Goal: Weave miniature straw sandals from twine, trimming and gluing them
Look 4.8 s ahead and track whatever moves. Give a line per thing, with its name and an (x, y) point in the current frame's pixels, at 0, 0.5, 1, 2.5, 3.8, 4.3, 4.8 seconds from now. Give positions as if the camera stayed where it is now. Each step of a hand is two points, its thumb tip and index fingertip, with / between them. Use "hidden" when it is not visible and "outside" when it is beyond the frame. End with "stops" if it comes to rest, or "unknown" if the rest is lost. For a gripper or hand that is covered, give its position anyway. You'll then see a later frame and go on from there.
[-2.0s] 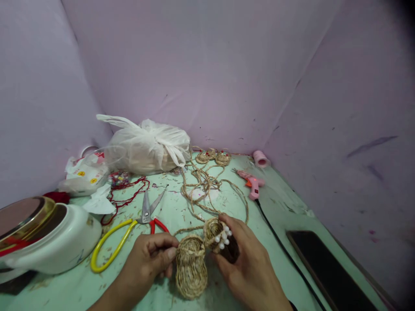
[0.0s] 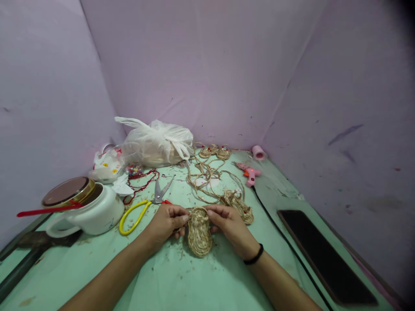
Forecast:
plain woven twine sandal: (199, 233) (203, 237) (206, 235) (219, 218) (208, 245) (210, 247) (210, 248)
scissors with red and yellow handles: (156, 202) (156, 202) (160, 201) hidden (184, 240) stops
left hand: (194, 218)/(192, 220) (199, 223)/(198, 227) (162, 198)/(163, 202) unknown
right hand: (205, 211)/(201, 211) (198, 218)/(196, 214) (204, 214)/(205, 214) (222, 198)/(225, 199) (208, 212)/(209, 212) stops

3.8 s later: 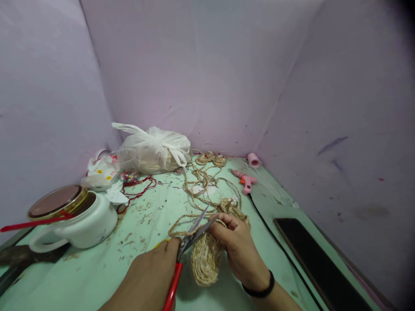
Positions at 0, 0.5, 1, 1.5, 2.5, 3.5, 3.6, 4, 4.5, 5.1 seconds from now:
plain woven twine sandal: (206, 257) (207, 260) (208, 261) (205, 264) (204, 264) (191, 262) (189, 263) (191, 258) (190, 256) (186, 268)
scissors with red and yellow handles: (180, 252) (180, 253) (180, 254) (181, 255) (178, 255) (147, 214) stops
left hand: (162, 278)/(180, 254) (158, 284)/(176, 256) (159, 286)/(176, 260) (165, 282)/(180, 258) (157, 290)/(175, 263) (190, 244)/(195, 244) (189, 242)/(194, 246) (186, 246)/(196, 251) (188, 242)/(190, 240) (186, 244)/(188, 248)
right hand: (206, 222)/(207, 222) (206, 224)/(206, 225) (206, 224)/(207, 225) (206, 229)/(205, 225) (204, 227)/(205, 227) (192, 235)/(193, 232) (194, 237)/(189, 234) (198, 239)/(187, 238) (200, 232)/(202, 238) (192, 246)/(194, 250)

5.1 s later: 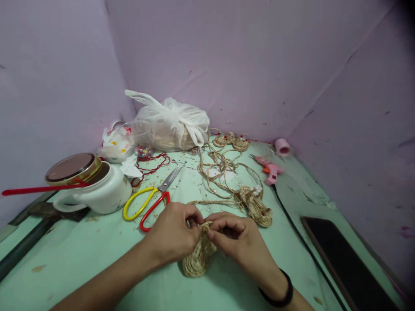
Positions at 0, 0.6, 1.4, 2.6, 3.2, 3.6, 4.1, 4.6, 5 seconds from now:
plain woven twine sandal: (200, 253) (204, 237) (213, 219) (224, 207) (220, 204) (223, 208) (216, 204) (211, 207) (214, 202)
scissors with red and yellow handles: (161, 190) (162, 192) (153, 177) hidden (204, 243) (193, 235) (198, 243) (202, 250) (198, 245)
left hand: (200, 228)/(202, 232) (166, 198)/(171, 195) (164, 190)/(160, 176) unknown
right hand: (208, 233)/(210, 237) (215, 214)/(218, 220) (230, 203)/(233, 207) (238, 201)/(239, 204) (235, 210)/(232, 209) (235, 214)/(233, 215) (234, 213)/(235, 210) (233, 208)/(235, 210) (233, 217)/(234, 215)

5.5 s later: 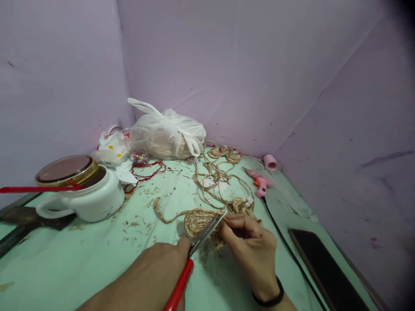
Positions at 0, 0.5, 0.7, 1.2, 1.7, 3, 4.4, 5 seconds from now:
plain woven twine sandal: (202, 225) (202, 224) (203, 218) (211, 225) (201, 245) (199, 258) (202, 239) (206, 237)
scissors with red and yellow handles: (191, 254) (187, 248) (187, 236) (156, 200) (159, 201) (159, 201) (160, 200) (155, 201)
left hand: (186, 274)/(187, 269) (194, 256)/(193, 272) (184, 229)/(201, 252) (155, 204)/(151, 203) (192, 218)/(192, 220) (203, 235)/(205, 240) (150, 214)/(156, 207) (145, 205)/(153, 195)
right hand: (223, 223)/(224, 228) (224, 220)/(226, 224) (224, 218)/(226, 222) (228, 213)/(232, 214) (214, 227)/(216, 226) (210, 231)/(211, 235) (213, 220)/(210, 226) (216, 217)/(213, 222)

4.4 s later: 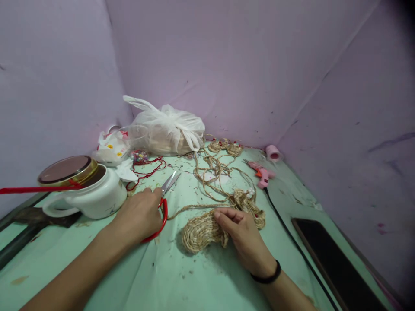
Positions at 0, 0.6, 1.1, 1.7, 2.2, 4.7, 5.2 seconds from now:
plain woven twine sandal: (203, 232) (207, 229) (209, 227) (216, 218) (214, 221) (211, 232) (210, 233)
scissors with red and yellow handles: (161, 195) (156, 197) (147, 182) (168, 223) (184, 225) hidden (182, 237)
left hand: (152, 209)/(158, 203) (146, 201)/(154, 191) (168, 178)/(175, 177) (182, 216)/(188, 200) (189, 222)/(193, 207) unknown
right hand: (213, 213)/(211, 219) (216, 209)/(213, 214) (218, 208)/(215, 212) (228, 203)/(223, 203) (224, 206)/(219, 204) (217, 214)/(219, 217) (217, 216)/(219, 219)

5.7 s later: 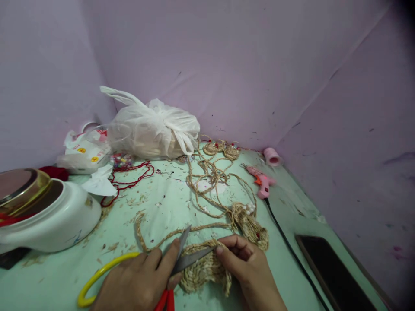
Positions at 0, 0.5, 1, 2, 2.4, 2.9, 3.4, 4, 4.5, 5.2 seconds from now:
plain woven twine sandal: (204, 267) (205, 266) (206, 258) (194, 295) (201, 285) (194, 300) (192, 289) (197, 306) outside (196, 298)
scissors with red and yellow handles: (170, 271) (170, 272) (160, 259) (150, 232) stops
left hand: (172, 267)/(179, 243) (167, 265)/(178, 242) (160, 254)/(172, 230) (199, 259)/(201, 268) (200, 259)/(200, 263) (187, 268)/(188, 278) (188, 261)/(192, 263) (191, 272)/(191, 278) (189, 277)/(186, 273) (193, 266)/(198, 261)
right hand: (215, 245)/(217, 247) (219, 242)/(219, 241) (220, 239)/(221, 237) (214, 267)/(204, 262) (214, 256)/(215, 263) (205, 264)/(207, 268) (208, 268)/(210, 274) (209, 286)/(204, 301) (206, 293)/(201, 310) (209, 279)/(206, 292)

